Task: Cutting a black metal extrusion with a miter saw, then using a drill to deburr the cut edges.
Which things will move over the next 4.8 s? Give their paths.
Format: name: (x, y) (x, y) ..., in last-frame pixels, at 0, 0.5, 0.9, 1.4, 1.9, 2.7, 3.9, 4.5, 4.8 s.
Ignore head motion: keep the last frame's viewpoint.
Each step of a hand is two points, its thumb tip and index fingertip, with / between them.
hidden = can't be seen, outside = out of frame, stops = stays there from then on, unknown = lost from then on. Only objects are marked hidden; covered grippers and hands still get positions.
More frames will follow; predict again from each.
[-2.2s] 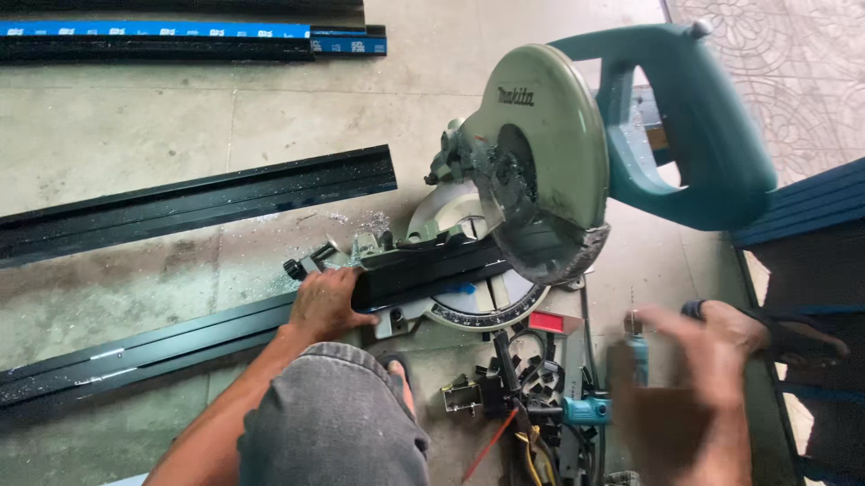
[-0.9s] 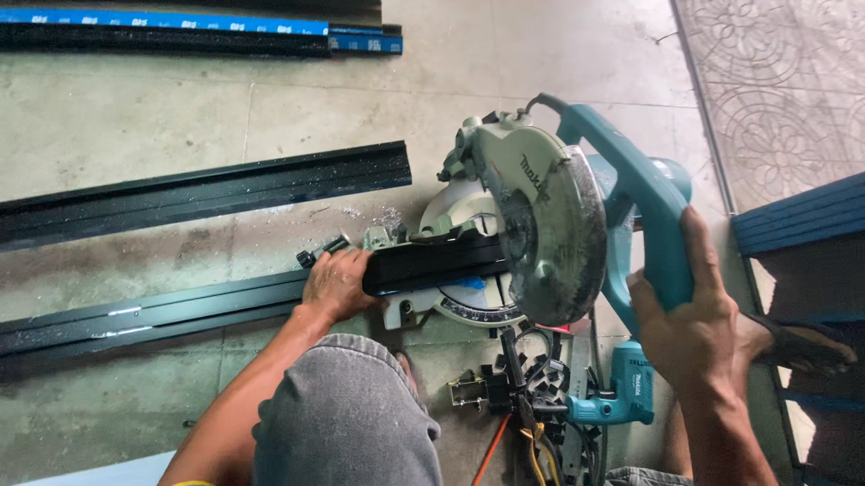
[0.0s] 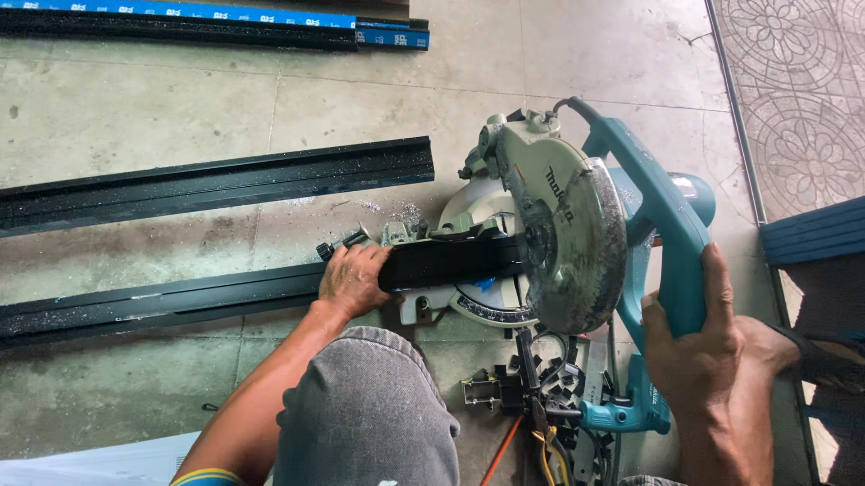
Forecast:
left hand: (401, 302)/(392, 257) (401, 305)/(391, 258) (402, 307)/(391, 258) (402, 305)/(391, 257) (397, 300)/(391, 257) (403, 307)/(391, 258) (394, 306)/(381, 257) (387, 308)/(376, 257) (385, 311)/(370, 256)

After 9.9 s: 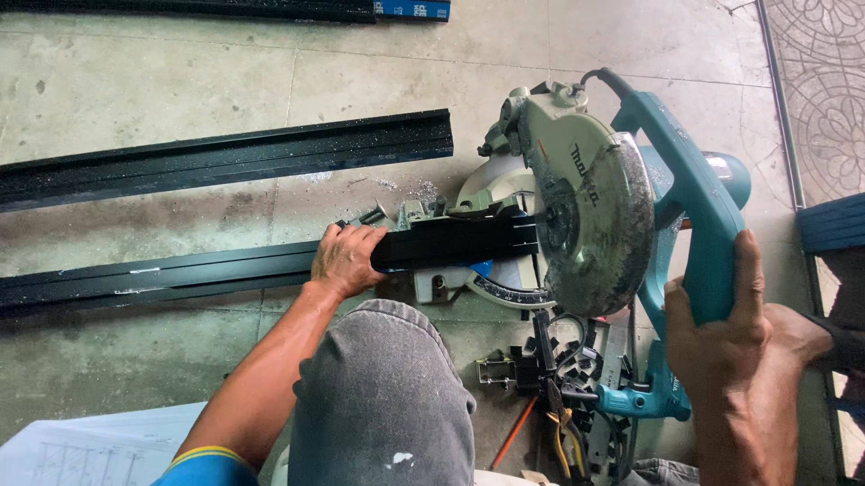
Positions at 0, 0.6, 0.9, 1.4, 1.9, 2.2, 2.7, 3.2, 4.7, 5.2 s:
left hand: (396, 277)/(387, 236) (397, 275)/(387, 237) (397, 278)/(387, 236) (401, 284)/(389, 235) (402, 279)/(390, 235) (402, 278)/(390, 235) (405, 280)/(393, 237) (399, 278)/(394, 236) (412, 280)/(401, 234) (415, 284)/(402, 238)

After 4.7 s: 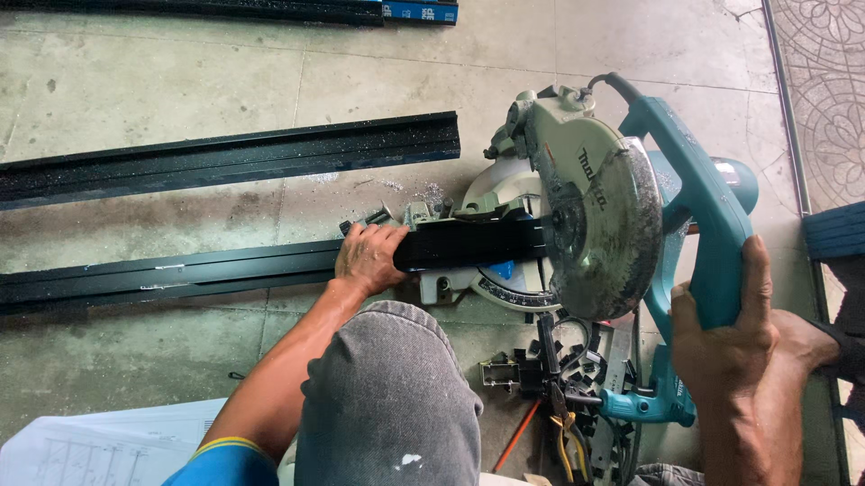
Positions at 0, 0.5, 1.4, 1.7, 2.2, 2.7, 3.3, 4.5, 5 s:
long black metal extrusion: (299, 263) (300, 263) (302, 263) (302, 264) (304, 263) (305, 263) (304, 263) (286, 264) (281, 264)
left hand: (419, 281)/(408, 235) (422, 286)/(409, 239) (424, 286)/(410, 235) (423, 286)/(410, 236) (425, 284)/(412, 234) (425, 284)/(413, 236) (425, 281)/(414, 233) (402, 287)/(393, 233) (389, 289)/(378, 236)

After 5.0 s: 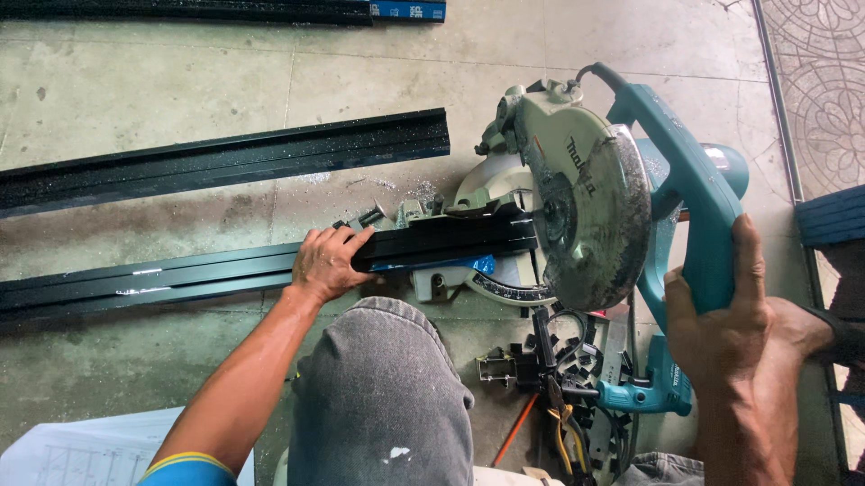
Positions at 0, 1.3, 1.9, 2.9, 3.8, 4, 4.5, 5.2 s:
long black metal extrusion: (276, 266) (276, 267) (281, 266) (292, 264) (300, 264) stops
left hand: (384, 288)/(372, 235) (384, 289)/(372, 236) (389, 289)/(377, 236) (398, 286)/(388, 234) (405, 284)/(396, 233) stops

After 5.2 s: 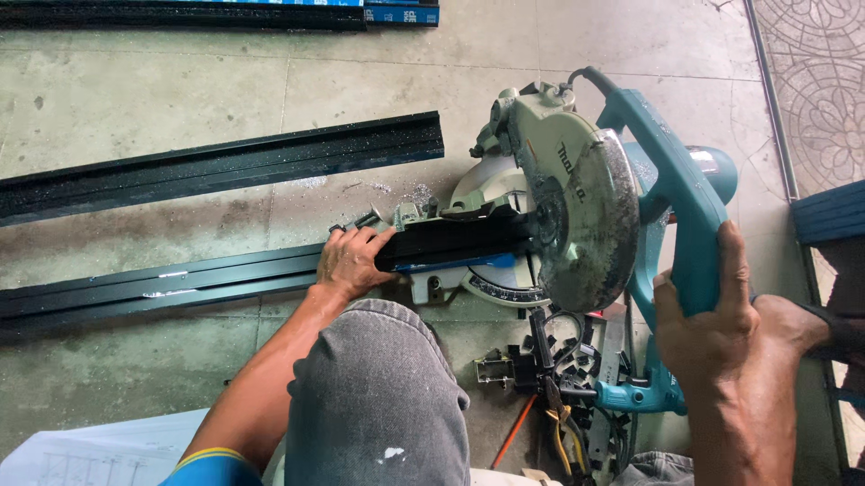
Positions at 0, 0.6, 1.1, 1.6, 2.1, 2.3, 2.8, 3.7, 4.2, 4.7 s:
Makita miter saw: (591, 203) (590, 201) (601, 189) (613, 199) (619, 167) stops
long black metal extrusion: (297, 267) (271, 273) (262, 286) (258, 291) (271, 291) stops
short black extrusion offcut: (523, 371) (523, 371) (523, 371) (523, 371) (523, 371) (530, 366) (531, 341) (507, 278) (503, 264) (503, 267)
left hand: (407, 288)/(394, 234) (379, 292)/(366, 240) (373, 305)/(356, 253) (371, 319)/(353, 267) (459, 322)/(460, 283) (482, 366)/(481, 348) (510, 373)/(522, 312) (526, 313)/(535, 240) (523, 290)/(525, 243) (522, 292)/(524, 246)
right hand: (669, 283)/(733, 234) (671, 283)/(734, 233) (693, 243)/(790, 147) (754, 220)/(807, 161) (631, 308)/(641, 290) (544, 398)/(530, 345) (538, 376)/(544, 309) (587, 405)/(602, 349) (590, 404)/(600, 358) (592, 404)/(602, 359)

